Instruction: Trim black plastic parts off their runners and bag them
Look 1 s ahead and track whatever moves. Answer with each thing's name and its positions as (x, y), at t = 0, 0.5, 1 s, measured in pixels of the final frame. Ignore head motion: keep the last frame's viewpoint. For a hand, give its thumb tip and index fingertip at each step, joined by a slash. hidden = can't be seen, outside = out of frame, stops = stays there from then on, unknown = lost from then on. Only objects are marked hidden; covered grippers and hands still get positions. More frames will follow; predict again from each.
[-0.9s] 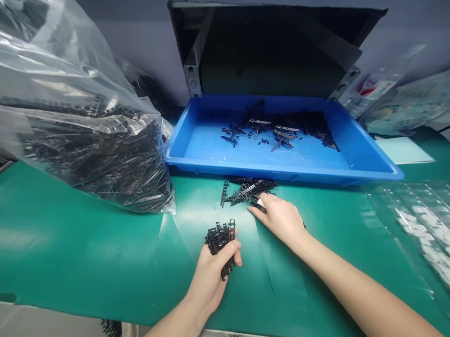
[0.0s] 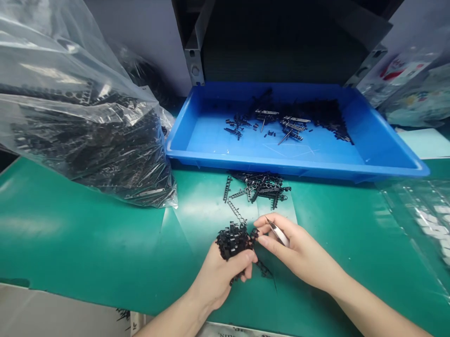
left hand: (256, 250)/(255, 260) (245, 244)/(245, 257) (247, 244)/(247, 258)
right hand: (263, 234)/(256, 231) (261, 250)/(243, 233) (262, 251)/(246, 238)

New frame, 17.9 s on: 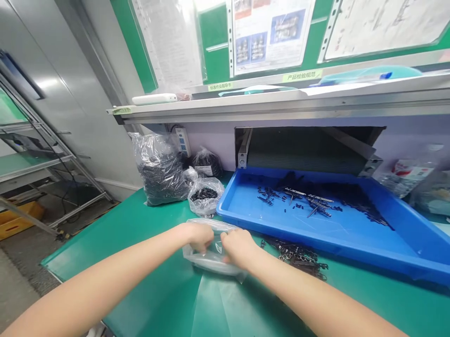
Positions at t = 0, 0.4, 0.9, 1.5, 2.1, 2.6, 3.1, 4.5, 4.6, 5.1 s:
white craft knife: hidden hidden hidden hidden outside (358, 319) outside (305, 327) stops
empty clear plastic bag: (214, 248) (214, 251) (202, 244) (200, 245) (199, 247) (197, 252) stops
black plastic strip with ring: hidden hidden hidden (275, 277) (275, 277) (275, 277) (289, 299) (292, 287) stops
left hand: (220, 241)/(219, 238) (206, 262)/(214, 236) (202, 244)/(204, 238) (196, 258)/(206, 259) (211, 243)/(213, 248) (248, 276)/(259, 290) (293, 305)/(288, 303) (294, 297)/(292, 303) stops
right hand: (222, 254)/(223, 242) (219, 262)/(216, 244) (207, 255)/(208, 246) (203, 279)/(209, 273) (174, 289)/(175, 274) (349, 314)/(343, 310) (355, 317)/outside (308, 314)/(293, 293) stops

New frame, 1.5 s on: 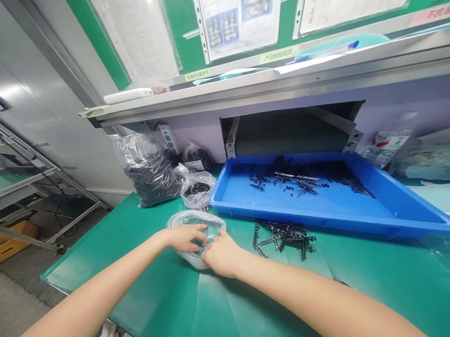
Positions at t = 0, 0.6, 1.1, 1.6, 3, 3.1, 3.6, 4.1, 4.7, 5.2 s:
white craft knife: hidden (402, 327) (344, 279) (366, 322) (298, 293) (298, 293) (297, 294) (332, 298) (329, 311) (328, 290)
black plastic strip with ring: (261, 251) (261, 251) (261, 251) (282, 271) (283, 262) (283, 262) (283, 262) (277, 254) (284, 263) (280, 268)
black plastic strip with ring: hidden (307, 284) (307, 284) (307, 284) hidden hidden hidden (302, 286) (303, 290) (296, 280)
left hand: (194, 249)/(204, 249) (207, 234)/(210, 238) (243, 258)/(255, 268) (285, 277)/(281, 275) (285, 269)/(285, 275) (285, 270)/(285, 276) (285, 267)/(285, 278) (275, 256)/(277, 278) (305, 283)/(288, 290) (300, 283)/(294, 285)
right hand: (202, 267)/(208, 261) (175, 280)/(175, 267) (335, 276)/(330, 274) (339, 278)/(342, 294) (298, 282)/(285, 266) (297, 281)/(284, 266) (297, 282)/(284, 266) (319, 287)/(315, 283) (301, 290)/(297, 289) (308, 275)/(296, 268)

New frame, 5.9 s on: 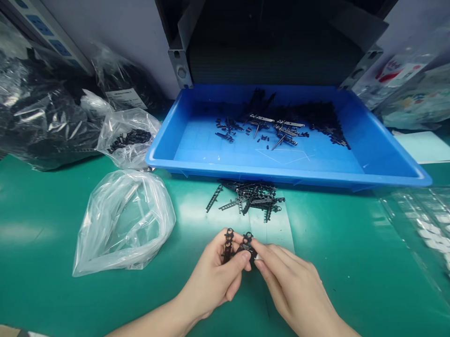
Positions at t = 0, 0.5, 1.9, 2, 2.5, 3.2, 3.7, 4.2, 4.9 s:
white craft knife: (259, 257) (268, 249) (301, 229) (304, 231) (274, 230) (272, 232) (282, 231) (290, 243) (271, 231)
black plastic strip with ring: (228, 245) (225, 239) (249, 242) (246, 238) (236, 225) (237, 228) (219, 202) (242, 222) (238, 218)
black plastic strip with ring: (247, 248) (240, 235) hidden hidden hidden hidden hidden hidden hidden
black plastic strip with ring: hidden hidden (265, 238) (264, 236) (261, 223) (259, 223) (228, 198) hidden hidden
black plastic strip with ring: hidden hidden hidden hidden hidden hidden (261, 229) (257, 248) (257, 222)
left hand: (249, 247)/(245, 250) (243, 237)/(239, 241) (263, 238)/(264, 238) (271, 242)/(267, 240) (265, 224)/(260, 221) (262, 224)/(258, 224) (238, 201)/(234, 207) (264, 228)/(259, 230) (261, 224)/(256, 224)
right hand: (264, 258)/(247, 242) (267, 245)/(257, 229) (275, 223)/(271, 233) (275, 226)/(269, 235) (280, 231)/(260, 214) (279, 234)/(261, 217) (270, 232)/(273, 227) (277, 237)/(268, 240) (273, 232)/(258, 217)

